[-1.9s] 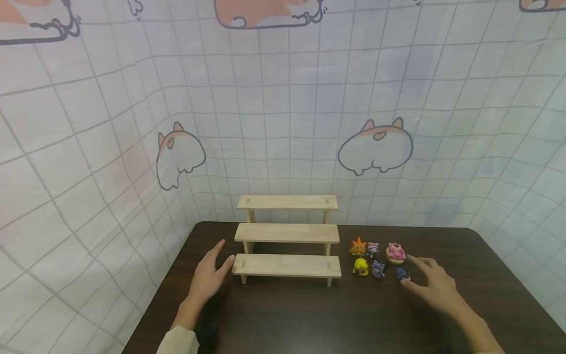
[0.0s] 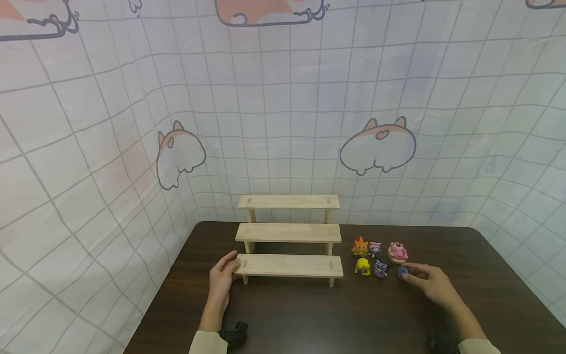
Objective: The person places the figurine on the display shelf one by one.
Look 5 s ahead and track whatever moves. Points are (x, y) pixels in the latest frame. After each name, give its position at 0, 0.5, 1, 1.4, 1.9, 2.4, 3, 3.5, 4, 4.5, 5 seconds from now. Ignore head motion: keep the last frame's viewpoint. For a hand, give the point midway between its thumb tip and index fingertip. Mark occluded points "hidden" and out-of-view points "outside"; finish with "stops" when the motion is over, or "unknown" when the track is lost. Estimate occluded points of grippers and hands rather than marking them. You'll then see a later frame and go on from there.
small blue and white figurine: (403, 272) (402, 273) (404, 269) (403, 259) (392, 248) (367, 242) (326, 238) (301, 231) (278, 231) (267, 228) (261, 225)
right hand: (397, 267) (395, 266) (397, 262) (396, 253) (385, 242) (360, 237) (322, 233) (296, 228) (274, 230) (263, 226) (257, 222)

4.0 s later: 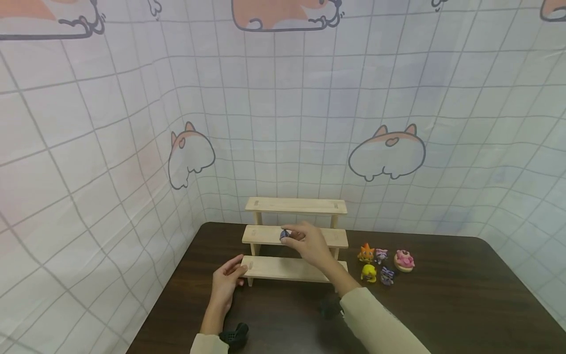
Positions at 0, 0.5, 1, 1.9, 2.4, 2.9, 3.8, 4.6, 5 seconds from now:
small blue and white figurine: (285, 234) (273, 231) (267, 227) (265, 228) stops
right hand: (281, 232) (271, 228) (264, 224) (261, 225) (260, 225) (273, 229) (344, 256) (386, 253) (387, 262)

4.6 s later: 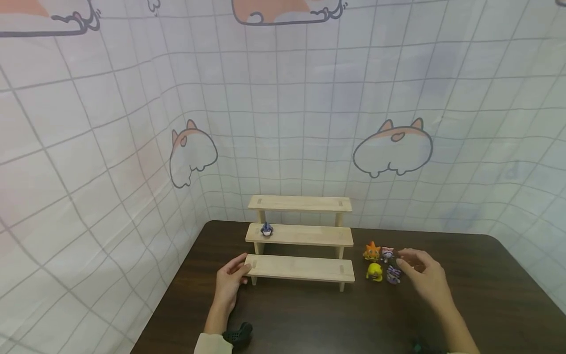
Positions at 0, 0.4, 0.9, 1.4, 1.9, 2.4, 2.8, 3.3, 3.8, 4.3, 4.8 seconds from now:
purple figurine with black pointed ears: (394, 275) (394, 275) (393, 275) (394, 275) (394, 274) (397, 272) (398, 266) (390, 260) (370, 261) (351, 257) (330, 244)
right hand: (392, 252) (393, 261) (390, 266) (389, 266) (390, 264) (392, 260) (394, 256) (386, 250) (367, 250) (348, 249) (328, 235)

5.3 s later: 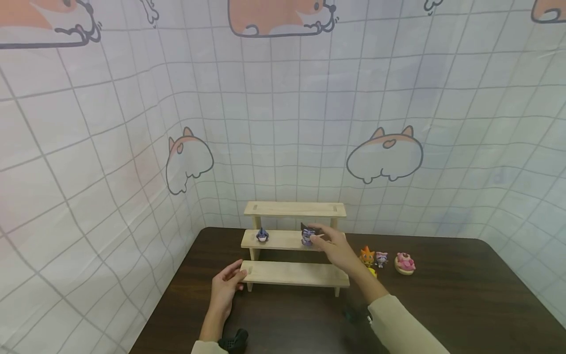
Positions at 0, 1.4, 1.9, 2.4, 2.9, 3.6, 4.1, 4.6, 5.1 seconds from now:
purple figurine with black pointed ears: (308, 235) (294, 233) stops
right hand: (307, 228) (292, 225) (292, 225) (307, 227) (347, 238) (374, 253) (366, 266) stops

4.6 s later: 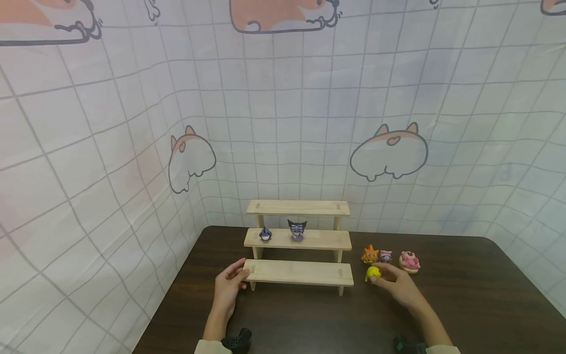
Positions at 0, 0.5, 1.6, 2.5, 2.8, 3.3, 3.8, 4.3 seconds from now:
yellow figurine: (373, 274) (374, 273) (370, 262) (350, 252) (340, 243) (334, 231) stops
right hand: (367, 267) (368, 266) (364, 254) (343, 245) (335, 236) (329, 224) stops

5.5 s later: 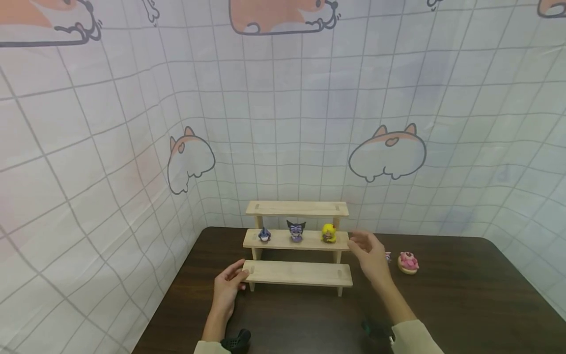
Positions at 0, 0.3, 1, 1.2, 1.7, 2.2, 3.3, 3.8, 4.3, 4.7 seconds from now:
pink figurine with round tan base: (408, 263) (408, 263) (408, 263) (408, 263) (408, 262) (407, 262) (412, 262) (412, 264) (407, 260) (396, 247)
right hand: (347, 235) (368, 244) (410, 251) (408, 252) (404, 253) (401, 254) (410, 254) (409, 256) (404, 253) (393, 242)

